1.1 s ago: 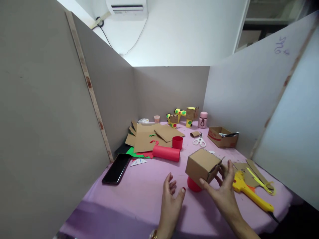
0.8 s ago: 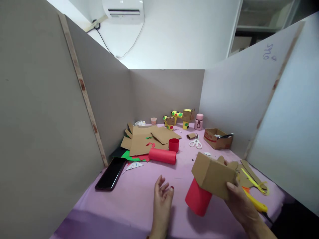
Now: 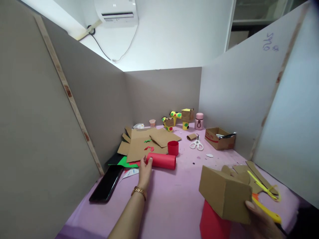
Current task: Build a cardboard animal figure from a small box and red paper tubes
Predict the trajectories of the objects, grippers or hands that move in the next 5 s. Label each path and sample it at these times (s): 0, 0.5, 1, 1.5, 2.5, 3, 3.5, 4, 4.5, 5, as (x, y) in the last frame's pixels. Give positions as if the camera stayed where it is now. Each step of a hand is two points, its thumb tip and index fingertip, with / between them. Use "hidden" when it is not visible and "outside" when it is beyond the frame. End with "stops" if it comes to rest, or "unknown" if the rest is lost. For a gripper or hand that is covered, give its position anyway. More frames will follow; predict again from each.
cardboard box animal head with red tube neck: (224, 201) (226, 201) (231, 204) (237, 207) (214, 192) (223, 193) (221, 193) stops
long red paper tube: (161, 161) (174, 170) (177, 182) (192, 197) (164, 186) (172, 187) (173, 189) (174, 188) stops
left hand: (149, 157)/(147, 154) (163, 175)/(165, 174) (175, 197)/(181, 195) (181, 193)/(181, 179) (148, 183)/(148, 186) (155, 182)/(156, 187) (161, 189)/(161, 186) (163, 190)/(161, 185) (163, 190)/(160, 182) (165, 189)/(162, 180)

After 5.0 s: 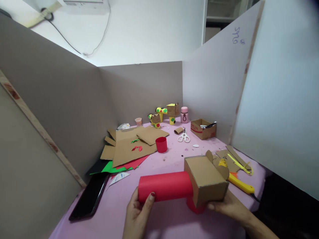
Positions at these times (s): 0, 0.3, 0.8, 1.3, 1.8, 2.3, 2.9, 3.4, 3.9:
cardboard box animal head with red tube neck: (205, 181) (205, 181) (206, 181) (209, 178) (203, 185) (201, 186) (198, 170) (197, 167) (180, 195)
long red paper tube: (165, 187) (164, 190) (163, 191) (157, 187) (148, 177) (177, 159) (149, 168) (154, 180) (150, 188)
left hand: (154, 191)/(150, 181) (153, 196)/(151, 186) (151, 195)/(152, 186) (144, 192)/(143, 184) (145, 189)/(141, 180) (175, 165)/(167, 147) (144, 174)/(140, 173) (140, 177)/(131, 175) (167, 199)/(173, 176)
right hand: (210, 207)/(198, 184) (209, 207)/(196, 186) (208, 200)/(200, 180) (216, 186)/(206, 171) (220, 177)/(203, 181) (215, 178)/(196, 181) (197, 183)/(222, 160) (196, 181)/(220, 153) (194, 226)/(206, 175)

